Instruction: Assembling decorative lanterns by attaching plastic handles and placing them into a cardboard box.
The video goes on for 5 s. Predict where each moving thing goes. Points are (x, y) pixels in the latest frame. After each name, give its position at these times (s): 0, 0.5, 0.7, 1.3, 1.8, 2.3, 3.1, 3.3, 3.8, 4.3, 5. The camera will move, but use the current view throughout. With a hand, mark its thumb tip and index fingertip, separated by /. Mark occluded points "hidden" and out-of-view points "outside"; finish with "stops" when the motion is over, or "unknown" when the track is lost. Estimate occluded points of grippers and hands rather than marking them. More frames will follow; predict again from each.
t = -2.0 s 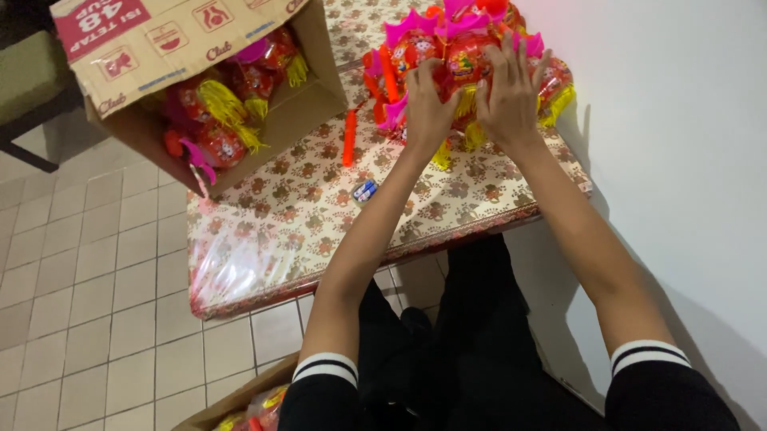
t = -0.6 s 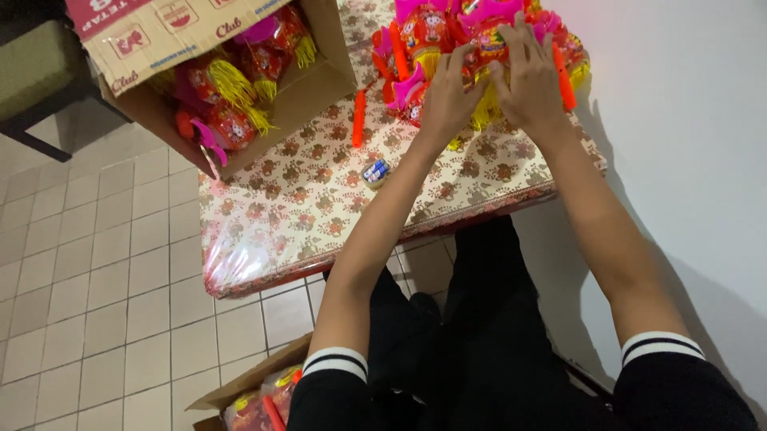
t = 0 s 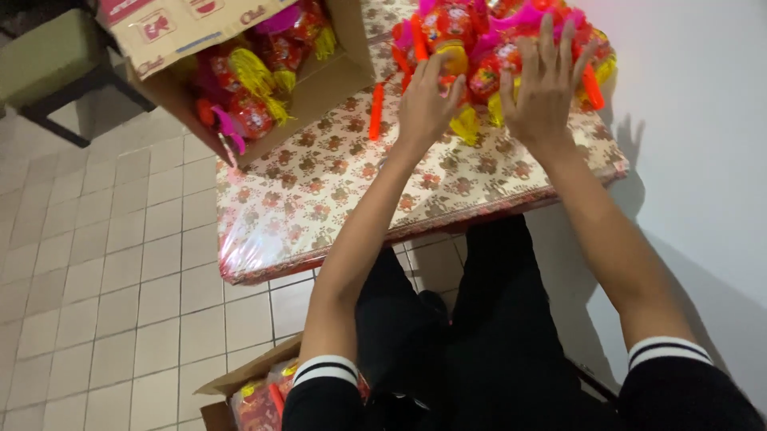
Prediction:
red lantern with pink top and yellow tassel: (248, 116) (248, 116) (241, 99) (259, 97) (259, 33) (193, 62) (257, 159) (264, 150) stops
orange plastic handle tube: hidden hidden hidden hidden hidden (377, 100) (370, 118) (372, 117) (383, 121) (380, 120) (383, 125)
orange pointed handle cap: hidden hidden hidden hidden hidden (352, 95) (349, 123) (352, 121) (369, 127) stops
left hand: (463, 79)/(454, 60) (299, 113)/(279, 94) (255, 99)/(241, 93) (288, 125)/(235, 95) (274, 66)/(222, 46) (158, 83)/(178, 63) (244, 152)/(234, 178) (365, 132)/(339, 100) (376, 133)/(364, 126) stops
right hand: (507, 64)/(516, 38) (378, 123)/(380, 112) (367, 126)/(373, 122) (368, 127)/(369, 122) (352, 153)/(342, 83) (361, 115)/(367, 98) (365, 124)/(361, 119) (367, 119)/(365, 112) (379, 125)/(377, 117) (374, 120)/(377, 118) (384, 133)/(379, 118)

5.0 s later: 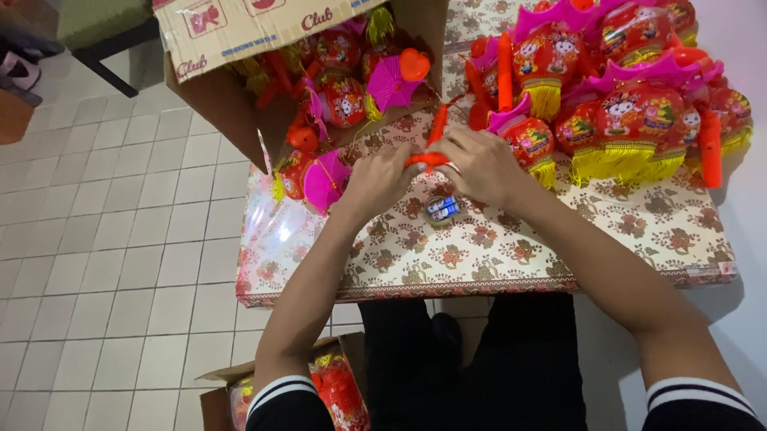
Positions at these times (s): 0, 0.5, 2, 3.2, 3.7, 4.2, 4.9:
orange plastic handle tube: (439, 159) (434, 160) (448, 147) (406, 144) (415, 153) (418, 158) (419, 160)
orange pointed handle cap: (416, 159) (416, 161) (399, 163) hidden hidden hidden hidden
blue and white battery: (441, 205) (441, 205) (441, 205) (440, 205) (441, 187) (451, 148) (437, 154)
left hand: (422, 169)/(418, 154) (420, 164)/(411, 161) (409, 170)/(398, 168) (414, 150)/(411, 136) (424, 161)/(419, 149) (424, 167)/(427, 151) (424, 166)/(426, 148)
right hand: (438, 167)/(436, 150) (434, 172)/(431, 156) (440, 159)/(439, 141) (446, 210)/(452, 203) (452, 190)/(449, 179) (458, 144)/(441, 135) (442, 161)/(443, 153)

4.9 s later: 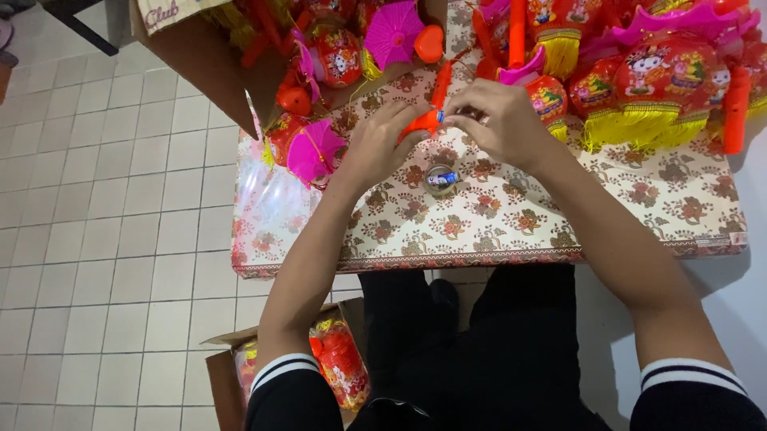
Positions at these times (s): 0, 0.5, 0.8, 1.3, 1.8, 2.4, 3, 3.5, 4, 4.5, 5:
orange plastic handle tube: (421, 123) (414, 112) (396, 103) (411, 113) (417, 120) (427, 134) (435, 123) (472, 96) (447, 120) (441, 126) (447, 126)
orange pointed handle cap: hidden hidden (401, 138) hidden hidden hidden hidden (395, 131) (419, 120) stops
blue and white battery: (443, 178) (443, 178) (439, 179) (438, 120) (467, 104) (468, 124) (446, 115) (462, 77) hidden hidden hidden
left hand: (425, 130)/(428, 110) (423, 126)/(420, 108) (412, 108)/(406, 86) (415, 123)/(418, 100) (426, 128)/(423, 107) (439, 142)/(444, 121) (439, 136)/(436, 115) (402, 141)/(386, 144) (416, 128)/(424, 108) (425, 138)/(426, 123) (426, 132)/(425, 116)
right hand: (445, 124)/(446, 114) (446, 110)/(450, 100) (442, 182)/(457, 169) (446, 123)/(459, 105) (473, 90)/(471, 78) (436, 132)/(443, 118) (434, 128)/(428, 102) (480, 76)/(447, 73) (435, 129)/(433, 108) (438, 133)/(438, 122) (437, 139)/(444, 118)

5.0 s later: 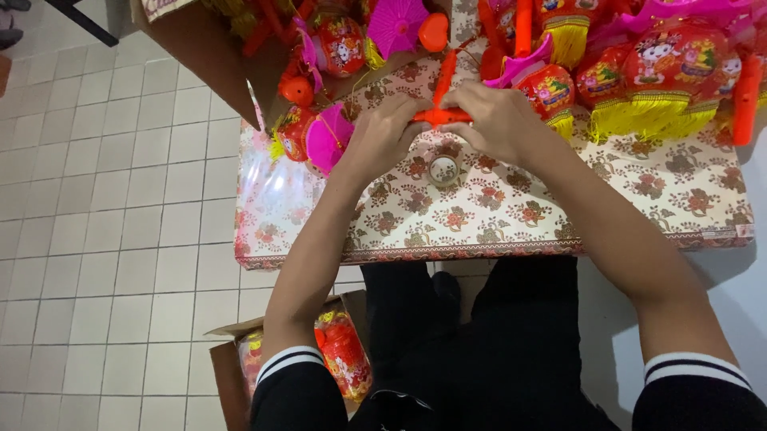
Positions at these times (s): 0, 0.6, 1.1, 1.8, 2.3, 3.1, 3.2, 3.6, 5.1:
red lantern with pink top and yellow tassel: (303, 135) (303, 135) (303, 135) (303, 135) (303, 135) (326, 119) (339, 113) (366, 103) (379, 83)
orange plastic handle tube: (451, 116) (445, 113) (446, 111) (454, 110) (451, 110) (466, 92) (467, 87) (482, 77) (486, 81)
orange pointed handle cap: (422, 116) (421, 114) (422, 113) (422, 108) (420, 107) (438, 74) (443, 67) (465, 39) (472, 42)
left hand: (429, 122)/(429, 106) (431, 123)/(431, 109) (433, 119)/(427, 109) (428, 113)/(420, 109) (426, 116)/(422, 103) (374, 77)/(373, 65) (359, 78)/(355, 59) (382, 134)/(358, 78) (348, 76)/(362, 56)
right hand: (441, 129)/(448, 108) (441, 117)/(444, 104) (447, 105)/(447, 102) (443, 126)/(446, 100) (435, 125)/(444, 101) (454, 90)/(458, 80) (453, 92)/(465, 81) (488, 57)/(476, 42) (480, 64)/(468, 90)

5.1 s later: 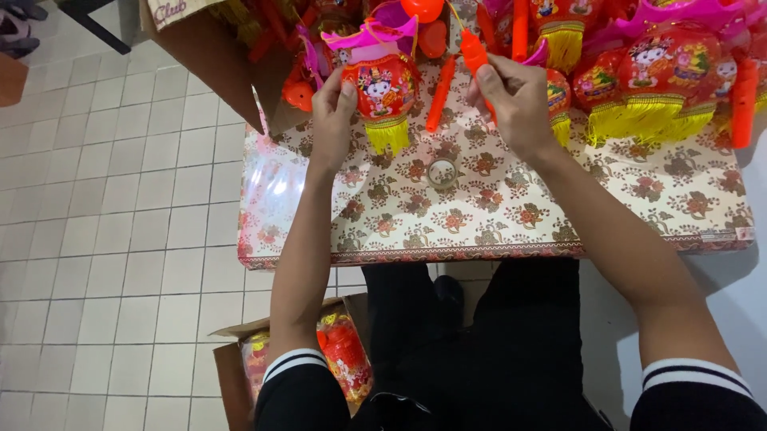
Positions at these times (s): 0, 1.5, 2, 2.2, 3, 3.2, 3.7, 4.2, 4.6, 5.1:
red lantern with pink top and yellow tassel: (380, 86) (297, 128) stops
orange plastic handle tube: (485, 84) (440, 118) (448, 114) (441, 116) (445, 123) (446, 124) (440, 120) (448, 125) (445, 123) (463, 149)
orange pointed handle cap: (471, 47) (423, 118) (423, 114) (421, 115) (422, 120) (422, 119) (420, 118) (421, 122) (418, 115) (413, 107)
left hand: (349, 80)/(364, 60) (428, 125)/(421, 107) (425, 126)/(423, 109) (426, 124)/(423, 108) (427, 129)/(418, 120) (430, 129)/(424, 117) (423, 123)/(417, 120) (430, 120)/(420, 124) (426, 121)/(413, 128) (412, 101)/(404, 114)
right hand: (479, 68)/(468, 93) (435, 125)/(435, 109) (435, 130)/(436, 99) (438, 120)/(439, 111) (442, 130)/(438, 110) (432, 139)/(430, 109) (434, 131)/(430, 117) (436, 140)/(436, 116) (441, 132)/(439, 117) (459, 162)/(443, 148)

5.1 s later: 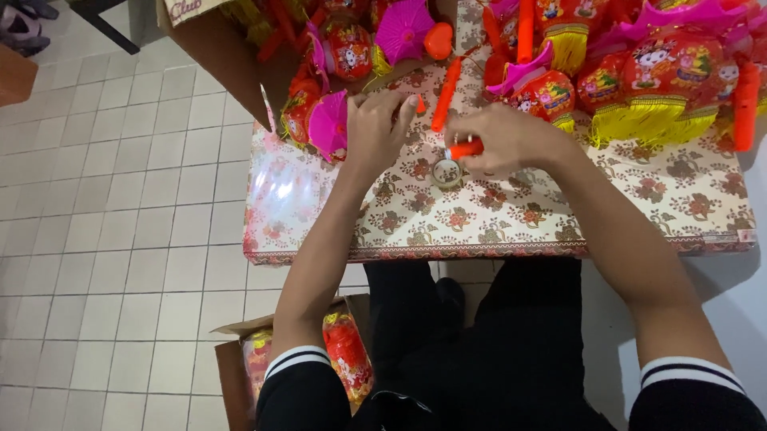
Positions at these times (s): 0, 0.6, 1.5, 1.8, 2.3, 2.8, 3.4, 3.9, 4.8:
orange plastic handle tube: (467, 148) (472, 160) (459, 172) (467, 168) (470, 128) (461, 129) (461, 119) (453, 121) (450, 117)
orange pointed handle cap: (419, 105) (426, 112) (424, 111) (426, 112) (440, 127) (436, 131) (433, 122) stops
blue and white battery: (448, 153) (448, 171) stops
left hand: (418, 99)/(410, 113) (428, 107)/(418, 112) (428, 114)/(426, 116) (430, 116)/(426, 114) (446, 132)/(442, 124) (450, 141)/(446, 127) (442, 127)/(444, 112) stops
right hand: (463, 161)/(447, 148) (466, 177)/(458, 168) (453, 176)/(453, 177) (458, 177)/(457, 170) (469, 140)/(464, 117) (450, 139)/(460, 112) (451, 130)/(459, 105) (443, 134)/(454, 110) (449, 122)/(452, 109)

